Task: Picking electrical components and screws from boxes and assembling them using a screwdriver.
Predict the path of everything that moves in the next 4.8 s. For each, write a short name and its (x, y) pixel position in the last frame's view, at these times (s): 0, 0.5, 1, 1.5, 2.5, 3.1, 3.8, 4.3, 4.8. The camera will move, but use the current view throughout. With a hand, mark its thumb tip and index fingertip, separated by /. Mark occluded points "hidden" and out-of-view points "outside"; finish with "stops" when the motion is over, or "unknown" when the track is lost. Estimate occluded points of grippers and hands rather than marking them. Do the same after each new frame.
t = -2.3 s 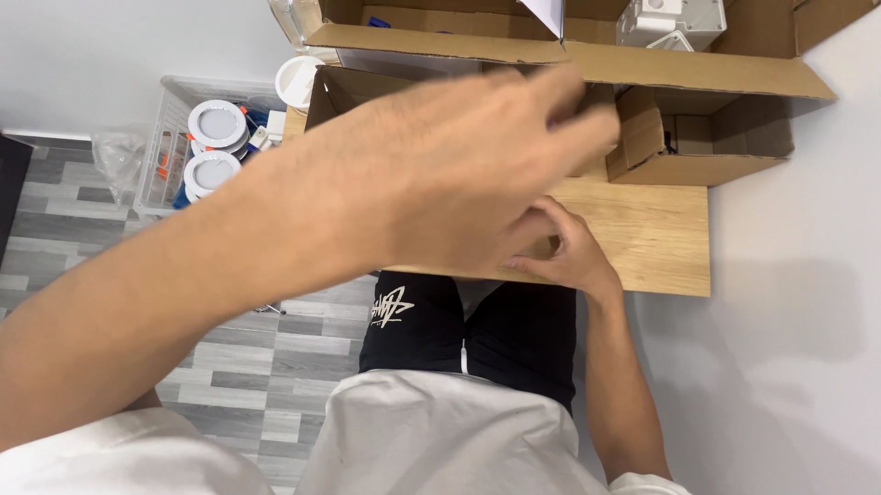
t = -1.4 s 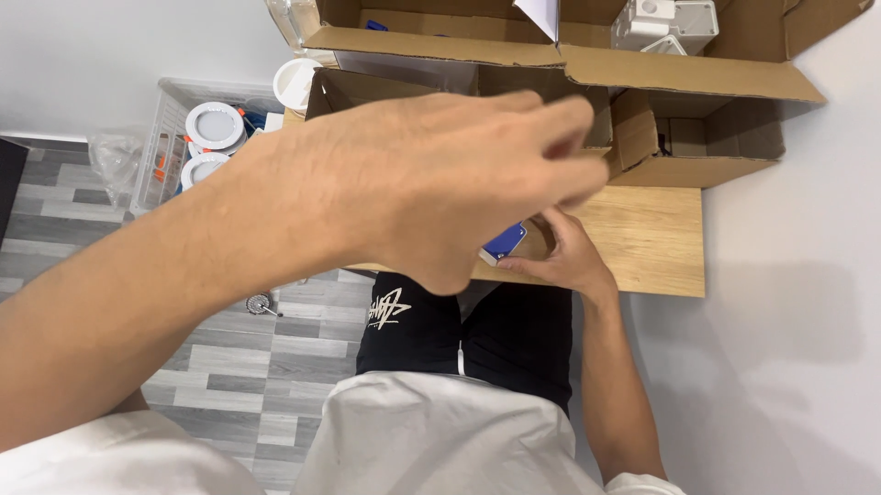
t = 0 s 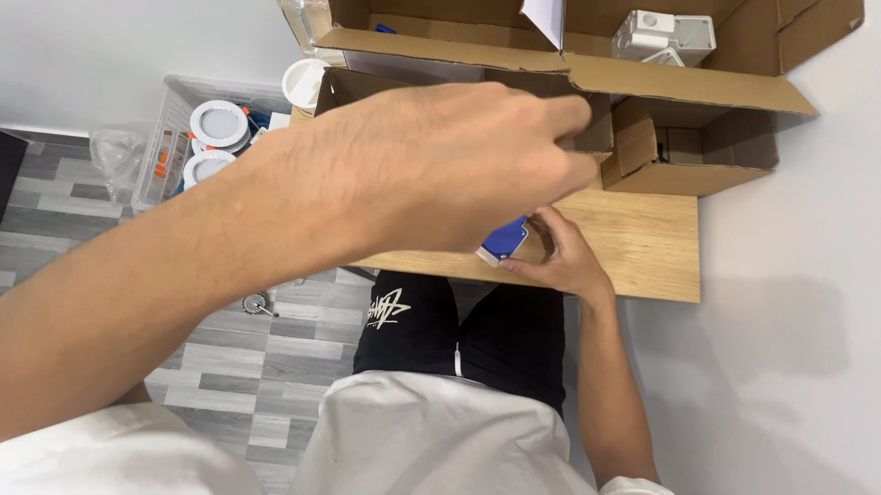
orange-handled screwdriver: hidden hidden hidden (486, 297) (387, 219) (471, 196) (435, 178) stops
assembled blue and white socket: (502, 241) (498, 245) (503, 236) (504, 235) (514, 238) (520, 239) (507, 260) (511, 231) (512, 232)
left hand: (500, 180)/(520, 190) (560, 221)/(538, 139) (483, 190)/(497, 227) (441, 188)/(492, 227) (331, 218)/(309, 202) (427, 234)/(412, 218) (488, 252)/(487, 200) (497, 252)/(503, 197) (506, 265)/(501, 186)
right hand: (500, 265)/(507, 208) (502, 262)/(510, 208) (507, 259)/(509, 214) (509, 261)/(505, 206) (499, 265)/(514, 205) (506, 259)/(539, 198) (504, 281)/(521, 233) (521, 268)/(529, 200) (504, 264)/(523, 213)

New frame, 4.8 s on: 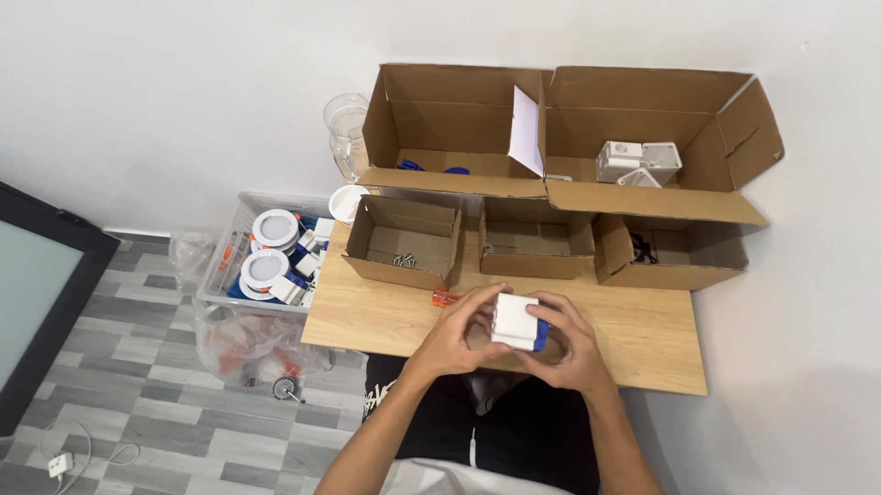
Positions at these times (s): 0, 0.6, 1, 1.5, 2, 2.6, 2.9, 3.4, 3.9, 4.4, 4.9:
assembled blue and white socket: (519, 323) (522, 315) (515, 307) (511, 318) (438, 318) (273, 283) (313, 287) (315, 226) hidden hidden hidden
blue socket cover with black insert: (410, 166) (410, 166) (410, 166) (410, 166) (410, 166) (410, 166) (410, 166) (410, 166) (410, 166) (430, 151) (450, 136)
left hand: (512, 353)/(506, 284) (512, 345)/(511, 299) (509, 346)/(504, 285) (506, 343)/(501, 295) (427, 348)/(426, 279) (248, 276)/(267, 271) (294, 279)/(298, 278) (287, 217)/(292, 219) (404, 142)/(403, 130) (452, 177)/(422, 181) (445, 147)/(455, 139)
right hand: (513, 352)/(526, 307) (525, 340)/(542, 291) (522, 333)/(522, 309) (513, 352)/(536, 294) (517, 350)/(545, 296) (567, 334)/(586, 308) (562, 323)/(578, 311) (561, 322)/(577, 306) (558, 327)/(573, 311) (558, 324)/(566, 314) (561, 322)/(567, 314)

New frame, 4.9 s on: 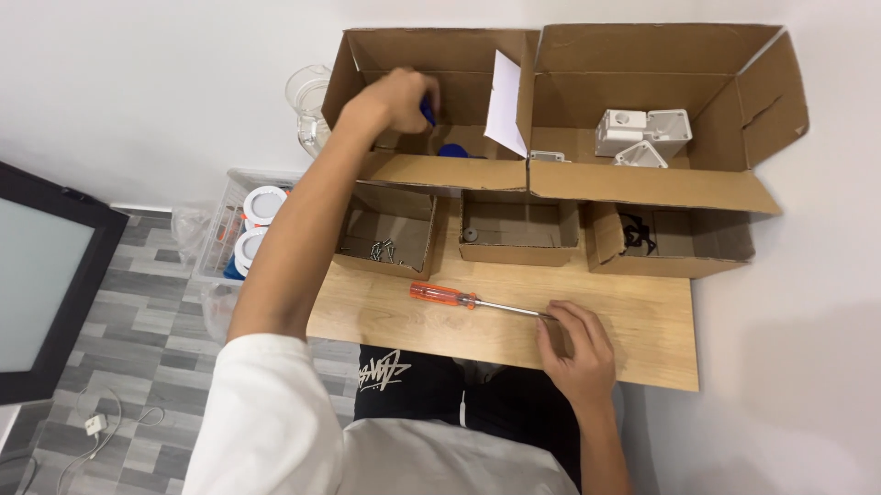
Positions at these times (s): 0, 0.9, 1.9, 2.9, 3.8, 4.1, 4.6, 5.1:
blue socket cover with black insert: (427, 110) (463, 335) (482, 337) (490, 324) (496, 329) stops
black square gasket: hidden hidden hidden (490, 352) (495, 336) stops
left hand: (422, 123)/(433, 113) (471, 356)/(451, 320) (508, 366)/(478, 313) (480, 345)/(483, 338) (480, 340)/(487, 335) (480, 338)/(486, 333) (490, 352)/(488, 322) (493, 354)/(488, 322)
right hand: (543, 318)/(548, 309) (642, 236)/(683, 238) (659, 230)/(659, 224) (508, 354)/(513, 346) (514, 343)/(507, 341) stops

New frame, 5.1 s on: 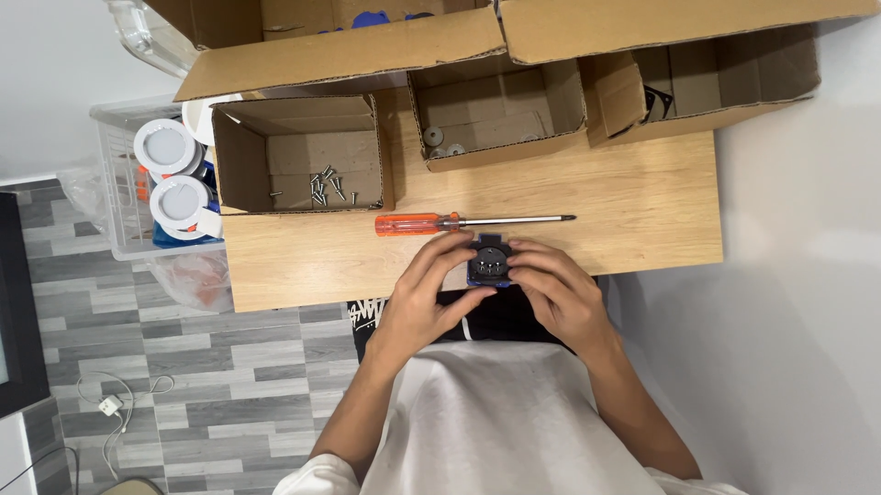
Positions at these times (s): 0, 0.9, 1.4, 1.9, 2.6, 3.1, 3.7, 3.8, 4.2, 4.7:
blue socket cover with black insert: (489, 261) (490, 260) (489, 266) (486, 263) (486, 264) (482, 264) (476, 274) (477, 275) (463, 273) (445, 284)
black square gasket: (489, 265) (490, 265) (490, 270) (486, 266) (486, 269) (483, 269) (479, 279) (480, 280) (466, 276) (449, 286)
left hand: (490, 287)/(477, 252) (479, 282)/(480, 280) (476, 289)/(478, 294) (488, 288)/(467, 287) (487, 284)/(468, 248) (485, 290)/(466, 249) (460, 271)/(456, 250) (469, 292)/(458, 247) (482, 304)/(453, 239) (469, 302)/(436, 258)
right hand: (511, 270)/(504, 270) (505, 276)/(499, 276) (515, 281)/(503, 285) (518, 267)/(506, 259) (504, 250)/(497, 243) (500, 251)/(497, 247) (504, 260)/(510, 247) (508, 259)/(516, 245) (508, 234)/(511, 209) outside

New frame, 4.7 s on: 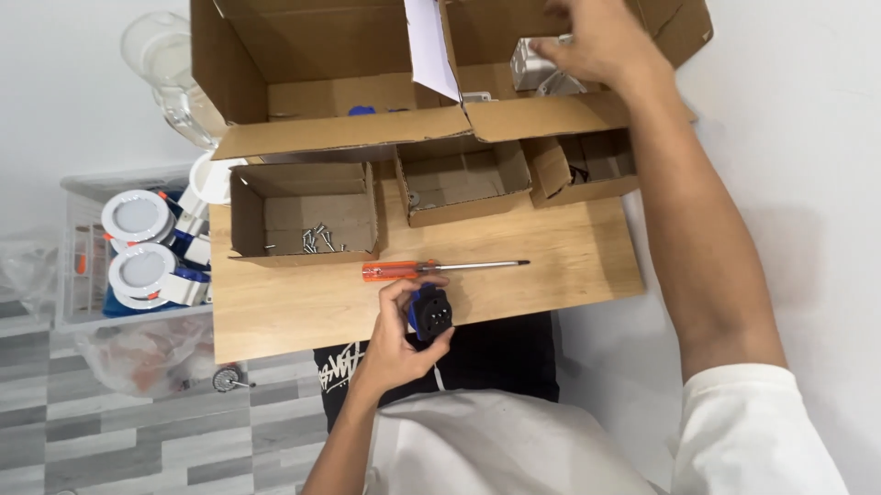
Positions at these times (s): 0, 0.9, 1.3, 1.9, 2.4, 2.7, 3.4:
blue socket cover with black insert: (429, 312) (417, 310) (394, 316) (407, 313) (455, 313) stops
black square gasket: (432, 315) (418, 313) (395, 319) (420, 312) hidden hidden hidden
white socket housing: (538, 62) (559, 139) (499, 309) (464, 315) (470, 318) stops
left hand: (449, 330)/(421, 290) (440, 328)/(419, 276) (417, 338)/(391, 278) (414, 337)/(392, 280) (467, 334)/(457, 286) (472, 337)/(461, 288) (477, 333)/(466, 289)
right hand: (533, 47)/(553, 19) (559, 190)/(588, 117) (508, 347)/(509, 295) (465, 342)/(475, 285) (467, 345)/(467, 283) stops

